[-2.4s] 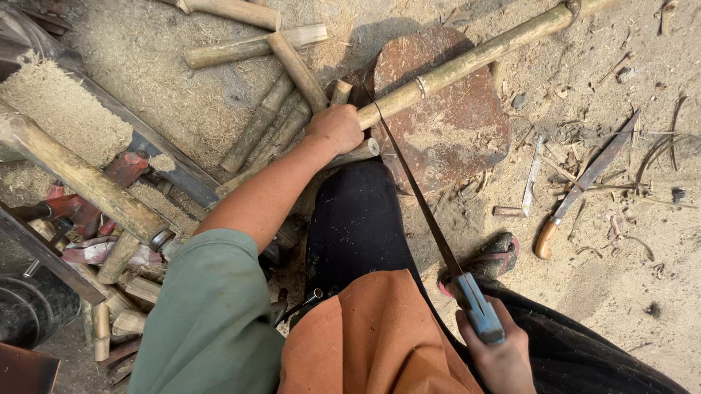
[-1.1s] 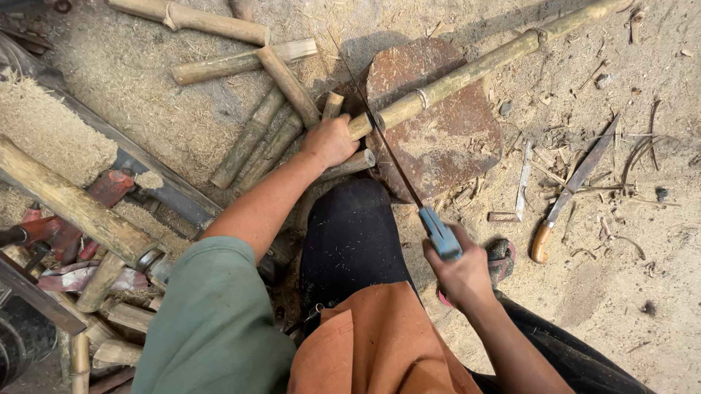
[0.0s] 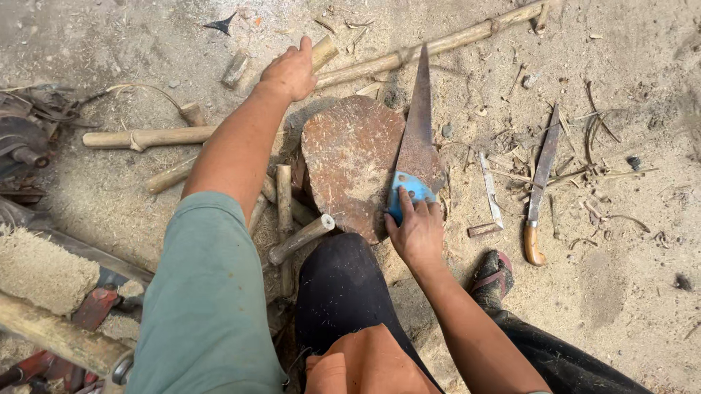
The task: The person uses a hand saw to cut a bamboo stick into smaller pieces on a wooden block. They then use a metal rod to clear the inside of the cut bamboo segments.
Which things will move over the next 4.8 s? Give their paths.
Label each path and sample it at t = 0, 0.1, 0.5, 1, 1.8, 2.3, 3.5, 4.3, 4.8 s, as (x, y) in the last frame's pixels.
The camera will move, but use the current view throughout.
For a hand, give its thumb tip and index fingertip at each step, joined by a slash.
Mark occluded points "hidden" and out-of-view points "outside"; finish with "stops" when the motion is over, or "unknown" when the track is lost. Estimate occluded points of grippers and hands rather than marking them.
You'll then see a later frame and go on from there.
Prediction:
hand saw with blue handle: (416, 148) (417, 133) (428, 124) (431, 124) (433, 153) (474, 212) (409, 177) (363, 180) (362, 180)
long bamboo pole: (433, 47) (433, 47) (395, 49) (397, 39) (409, 159) (394, 158) (349, 130) (305, 170) (299, 174)
short cut bamboo segment: (298, 68) (310, 55) (328, 89) (325, 89) (317, 201) (299, 203) (240, 175) (252, 181) (252, 179)
left hand: (308, 79)/(300, 47) (321, 72)/(317, 43) (312, 103)/(305, 71) (282, 89)/(303, 64) (311, 225)/(319, 223) (300, 237)/(274, 202) (260, 224)/(248, 192) (269, 225)/(233, 182) (268, 229)/(226, 178)
right hand: (386, 214)/(404, 182) (382, 209)/(401, 180) (386, 202)/(407, 172) (388, 202)/(409, 174) (393, 227)/(414, 196) (477, 252)/(510, 220) (433, 230)/(438, 202) (398, 228)/(405, 220) (396, 225)/(403, 216)

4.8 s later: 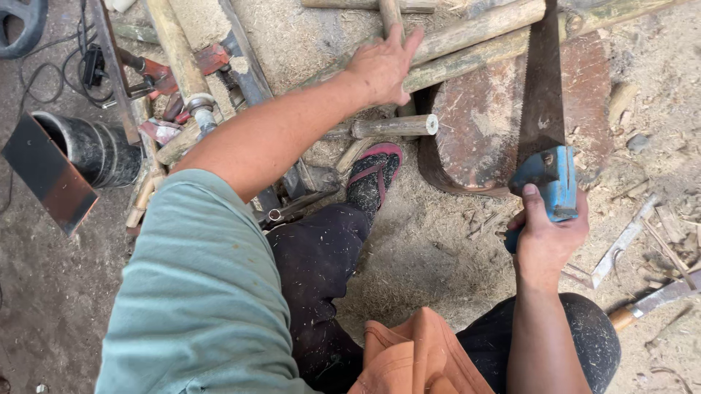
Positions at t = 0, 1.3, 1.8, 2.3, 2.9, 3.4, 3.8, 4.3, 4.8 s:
hand saw with blue handle: (542, 115) (540, 150) (551, 150) (534, 114) (571, 127) (682, 192) (656, 195) (628, 208) (600, 215)
long bamboo pole: (498, 49) hidden hidden hidden (575, 75) (588, 143) (610, 139) (645, 138) (623, 162)
right hand: (529, 187)/(543, 186) (534, 211)/(554, 209) (540, 229)/(563, 226) (517, 175)/(536, 181) (550, 203)/(571, 207) (633, 254)/(654, 258) (612, 264)/(633, 260) (580, 285)/(599, 281) (564, 300)/(589, 295)

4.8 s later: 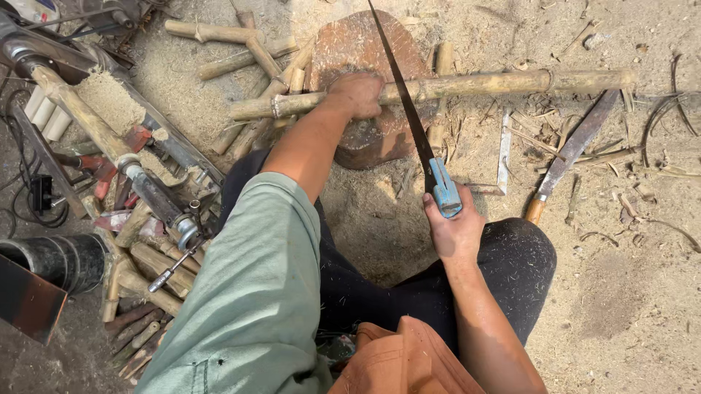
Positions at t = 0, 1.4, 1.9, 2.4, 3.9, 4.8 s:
hand saw with blue handle: (416, 126) (425, 156) (428, 133) (432, 124) (425, 102) (431, 142)
long bamboo pole: (436, 88) (458, 89) (458, 90) (462, 90) (455, 95) (454, 90)
left hand: (377, 115)/(370, 99) (424, 108)/(420, 79) (425, 109)/(424, 81) (425, 109)/(421, 85) (416, 114)/(416, 88) (421, 110)/(418, 88)
right hand: (426, 196)/(445, 185) (408, 219)/(427, 221) (413, 205)/(426, 214) (419, 190)/(434, 201) (417, 171)/(430, 181) (418, 213)/(429, 219)

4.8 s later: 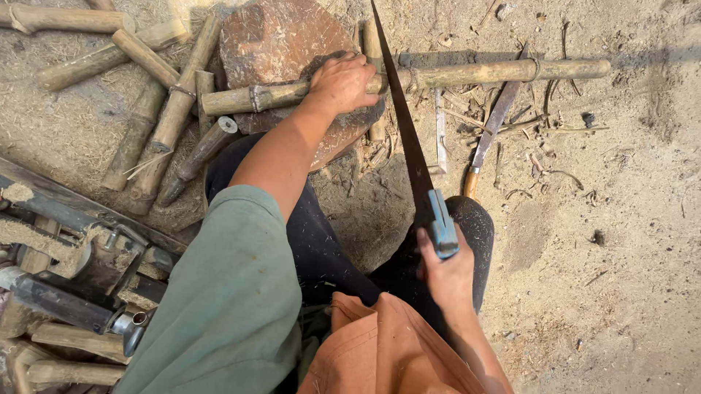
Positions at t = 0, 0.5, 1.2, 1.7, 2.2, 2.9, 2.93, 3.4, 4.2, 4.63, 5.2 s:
hand saw with blue handle: (413, 153) (413, 137) (418, 181) (418, 178) (426, 189) (408, 113) (402, 95) (414, 127) (402, 110) (403, 75) (399, 87)
long bamboo pole: (407, 80) (409, 77) (402, 78) (408, 79) (413, 72) (404, 64) (405, 66) (401, 52) (416, 64) (417, 61) (412, 59)
left hand: (376, 105)/(366, 79) (373, 104)/(363, 77) (369, 102)/(356, 74) (369, 102)/(357, 77) (372, 99)/(362, 71) (369, 93)/(361, 62) (369, 92)/(362, 61) (365, 82)/(357, 52) (367, 93)/(358, 62) (368, 81)/(361, 50) (366, 89)/(357, 59)
right hand: (421, 233)/(428, 233) (423, 211)/(431, 213) (426, 250)/(434, 242) (427, 246)/(435, 240) (430, 264)/(447, 250) (419, 194)/(428, 198) (415, 174)/(422, 180) (426, 206)/(437, 203) (403, 193)/(412, 182) (407, 149)/(416, 151) (404, 176)/(411, 176)

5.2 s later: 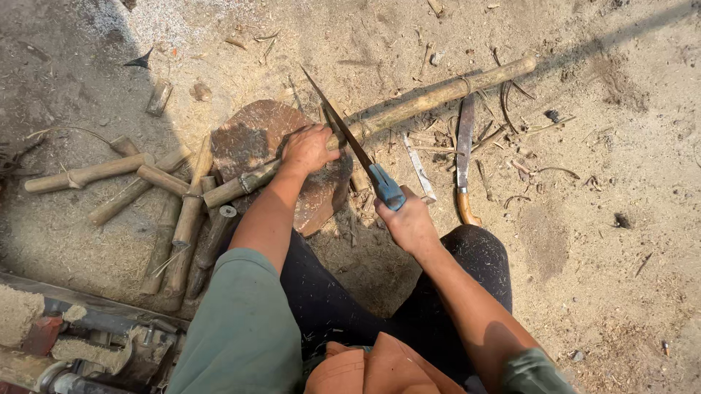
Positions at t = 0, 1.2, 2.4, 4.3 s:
hand saw with blue handle: (357, 148) (396, 210) (389, 204) (394, 208)
right hand: (385, 217)/(395, 215) (414, 270)/(426, 257) (413, 267)/(423, 265) (418, 269)/(427, 265)

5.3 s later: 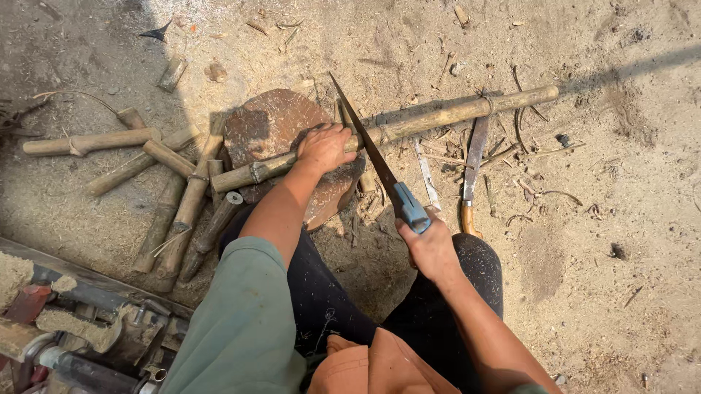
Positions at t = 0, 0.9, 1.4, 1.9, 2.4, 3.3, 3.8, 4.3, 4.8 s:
hand saw with blue handle: (381, 166) (378, 155) (381, 167) (388, 181) (398, 196) (419, 236) (412, 222) (402, 207) (391, 190)
right hand: (401, 227)/(413, 225) (399, 215)/(412, 214) (405, 225)/(417, 230) (414, 244)/(425, 245) (425, 256)/(438, 253) (440, 294)/(453, 283) (436, 284)/(451, 271) (422, 263)/(432, 254) (416, 246)/(429, 246)

